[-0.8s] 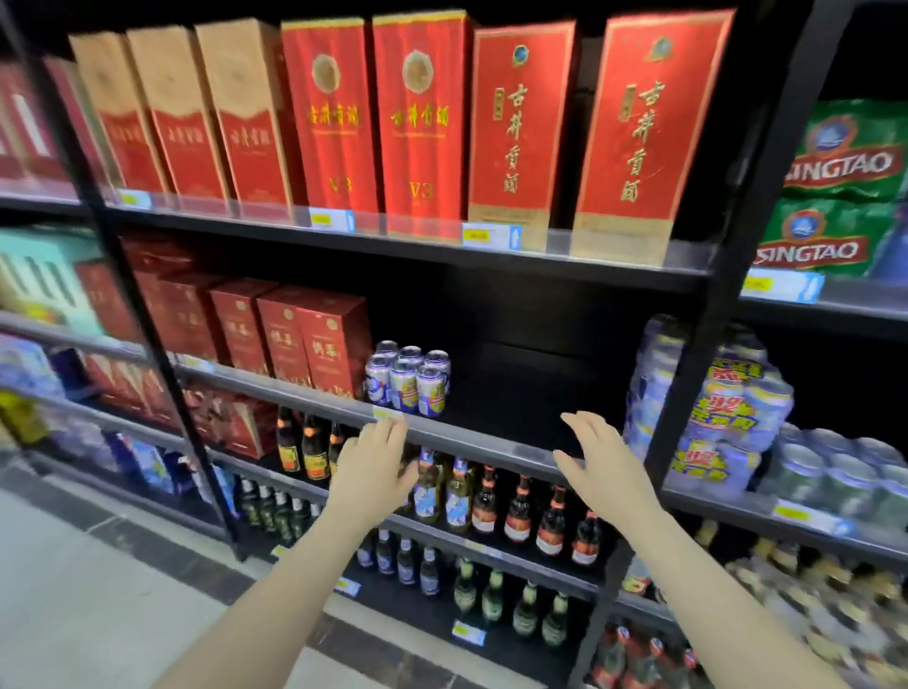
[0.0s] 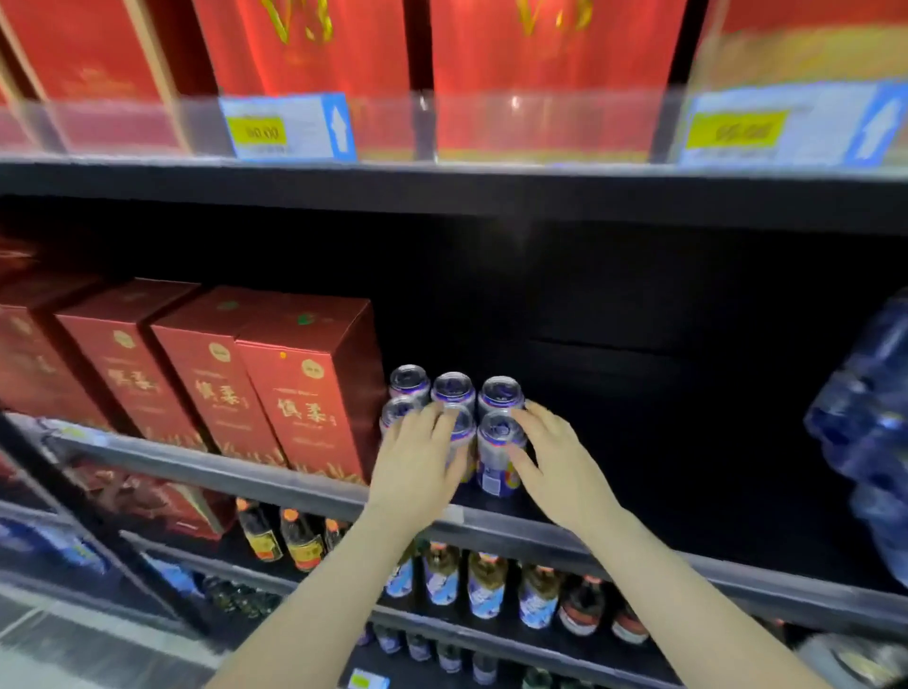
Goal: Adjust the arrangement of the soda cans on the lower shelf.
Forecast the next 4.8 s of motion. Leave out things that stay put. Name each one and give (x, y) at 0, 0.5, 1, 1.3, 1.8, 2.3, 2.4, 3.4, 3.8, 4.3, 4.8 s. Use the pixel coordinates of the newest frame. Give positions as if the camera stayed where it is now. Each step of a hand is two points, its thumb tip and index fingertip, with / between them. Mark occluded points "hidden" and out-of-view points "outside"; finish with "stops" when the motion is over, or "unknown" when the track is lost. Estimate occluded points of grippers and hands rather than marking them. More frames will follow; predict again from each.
blue and silver soda can: (400, 435) (400, 435) (403, 445) (395, 443) (394, 439) (393, 445) (392, 446) (388, 447) (396, 455) (393, 453) (381, 453)
blue and silver soda can: (454, 446) (449, 456) (440, 443) (435, 445) (445, 453) (444, 452) (443, 453) (441, 464) (440, 460) (440, 460) (437, 469)
blue and silver soda can: (499, 453) (491, 447) (476, 448) (475, 450) (494, 449) (486, 449) (486, 449) (484, 464) (482, 466) (481, 466) (482, 474)
blue and silver soda can: (409, 389) (409, 389) (409, 389) (409, 389) (409, 389) (409, 389) (409, 389) (405, 399) (408, 405) (404, 403) (398, 404)
blue and silver soda can: (453, 395) (451, 394) (444, 393) (444, 393) (448, 394) (443, 396) (443, 396) (450, 405) (448, 406) stops
blue and silver soda can: (501, 399) (498, 397) (491, 397) (490, 397) (493, 400) (484, 400) (484, 400) (493, 411) (491, 412) stops
left hand: (463, 450)/(453, 421) (480, 408)/(482, 376) (401, 454)/(411, 416) (402, 447)/(410, 413) (474, 401)/(472, 366) (454, 408)/(439, 377) (453, 400)/(434, 368) (469, 413)/(482, 384) (445, 405)/(440, 373) (436, 411)/(431, 379) (458, 425)/(464, 394)
right hand: (510, 441)/(510, 401) (500, 411)/(498, 377) (446, 437)/(452, 394) (436, 442)/(443, 398) (509, 407)/(507, 383) (495, 450)/(503, 416) (495, 438)/(508, 404) (488, 425)/(493, 385) (485, 425)/(494, 388) (479, 427)/(490, 393) (491, 431)/(496, 395)

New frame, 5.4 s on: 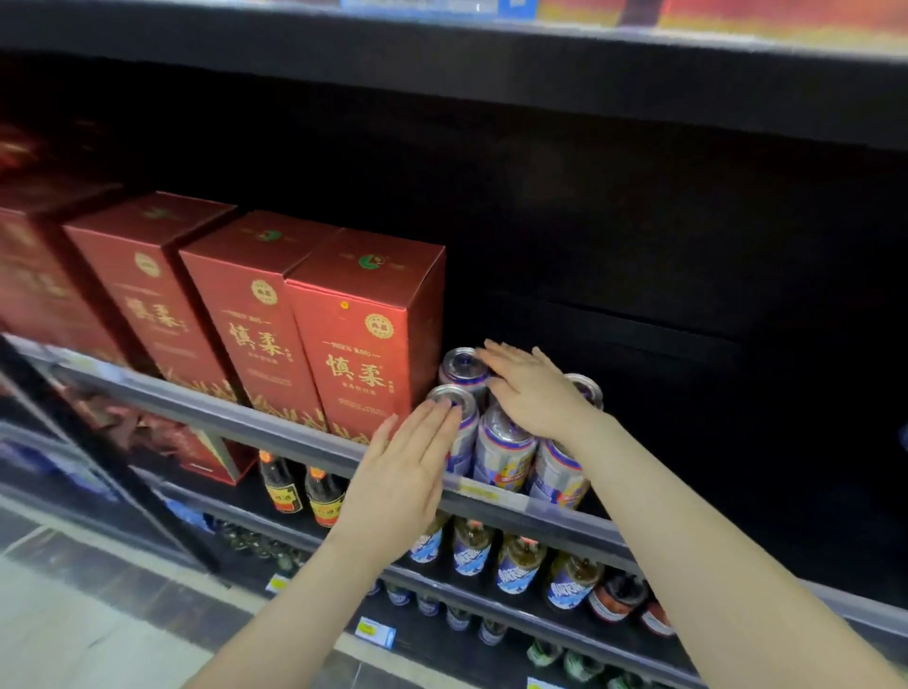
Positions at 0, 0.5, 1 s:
left hand: (436, 470)/(453, 411) (501, 444)/(501, 400) (530, 411)/(524, 377)
right hand: (492, 374)/(475, 344) (538, 379)/(529, 344) (588, 427)/(595, 386)

